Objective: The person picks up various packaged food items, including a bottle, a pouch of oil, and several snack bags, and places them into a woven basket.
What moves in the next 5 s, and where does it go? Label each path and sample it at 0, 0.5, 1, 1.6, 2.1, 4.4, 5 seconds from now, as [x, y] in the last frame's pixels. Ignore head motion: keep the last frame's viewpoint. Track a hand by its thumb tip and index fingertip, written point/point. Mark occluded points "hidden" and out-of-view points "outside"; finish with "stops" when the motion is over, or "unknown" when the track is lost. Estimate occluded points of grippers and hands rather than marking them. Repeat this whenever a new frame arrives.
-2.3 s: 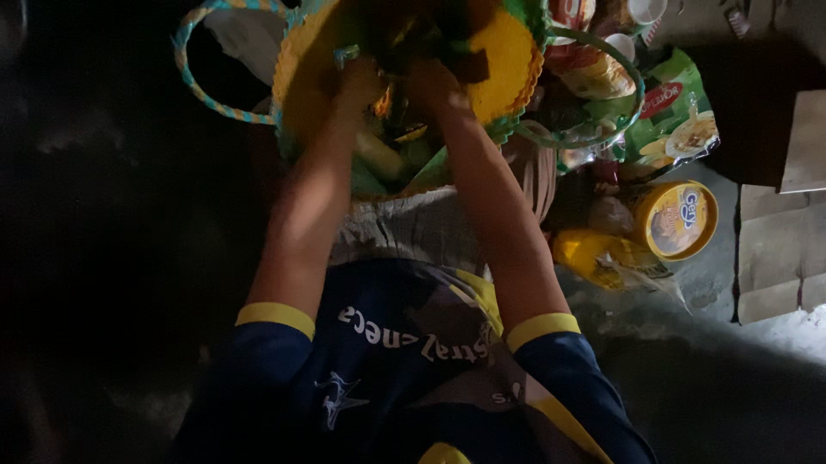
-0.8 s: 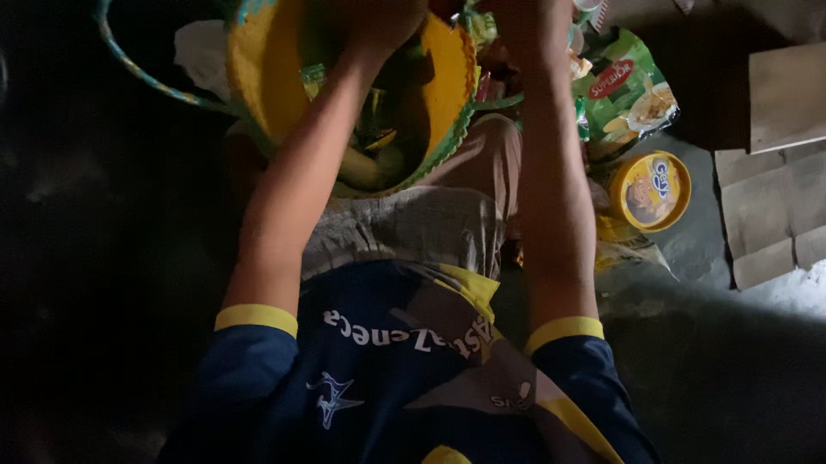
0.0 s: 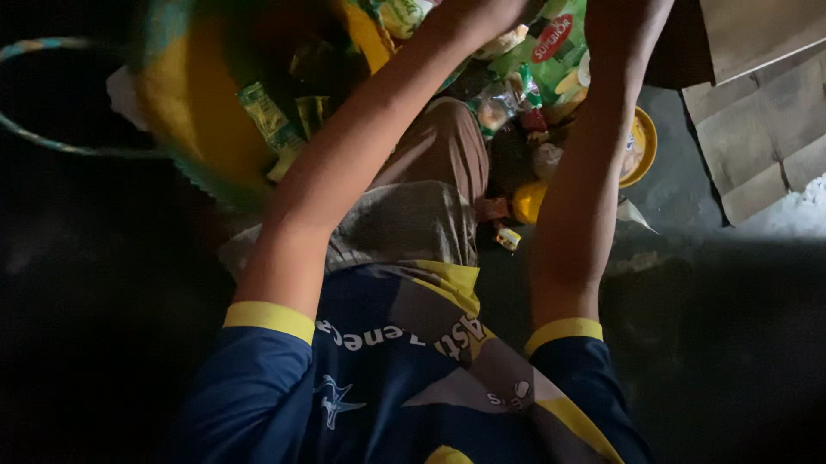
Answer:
gold and orange snack bag: [501, 43] [498, 33] [495, 25] [497, 31] [493, 36] [472, 20] [472, 20]
small green sachet: hidden [527, 27] [521, 37] [520, 49] [521, 53] hidden hidden

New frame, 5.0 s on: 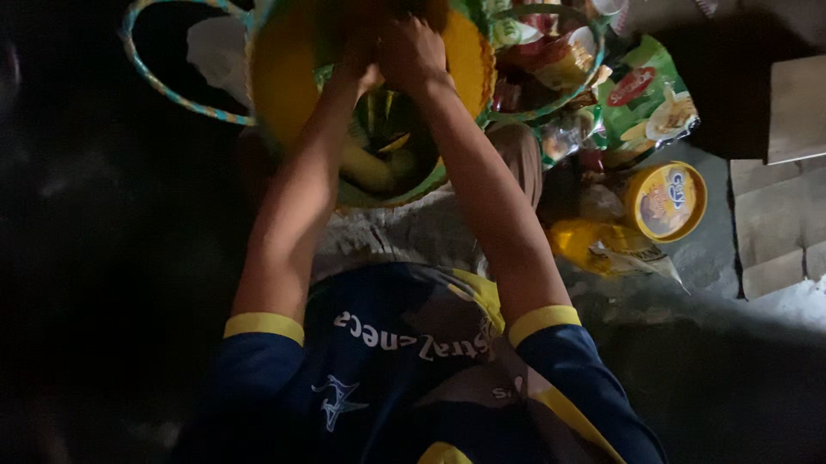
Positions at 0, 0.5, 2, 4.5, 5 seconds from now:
gold and orange snack bag: [568, 61] [568, 61] [568, 61] [568, 61] [583, 108]
small yellow-green sachet: hidden hidden [402, 114] [699, 95] [636, 108]
left hand: [391, 42]/[390, 27] [389, 109]/[388, 99] [402, 120]/[397, 104] [627, 76]/[628, 70] [576, 101]/[608, 92]
right hand: [389, 38]/[386, 24] [407, 103]/[404, 96] [406, 90]/[403, 73] [684, 90]/[712, 72] [631, 118]/[651, 111]

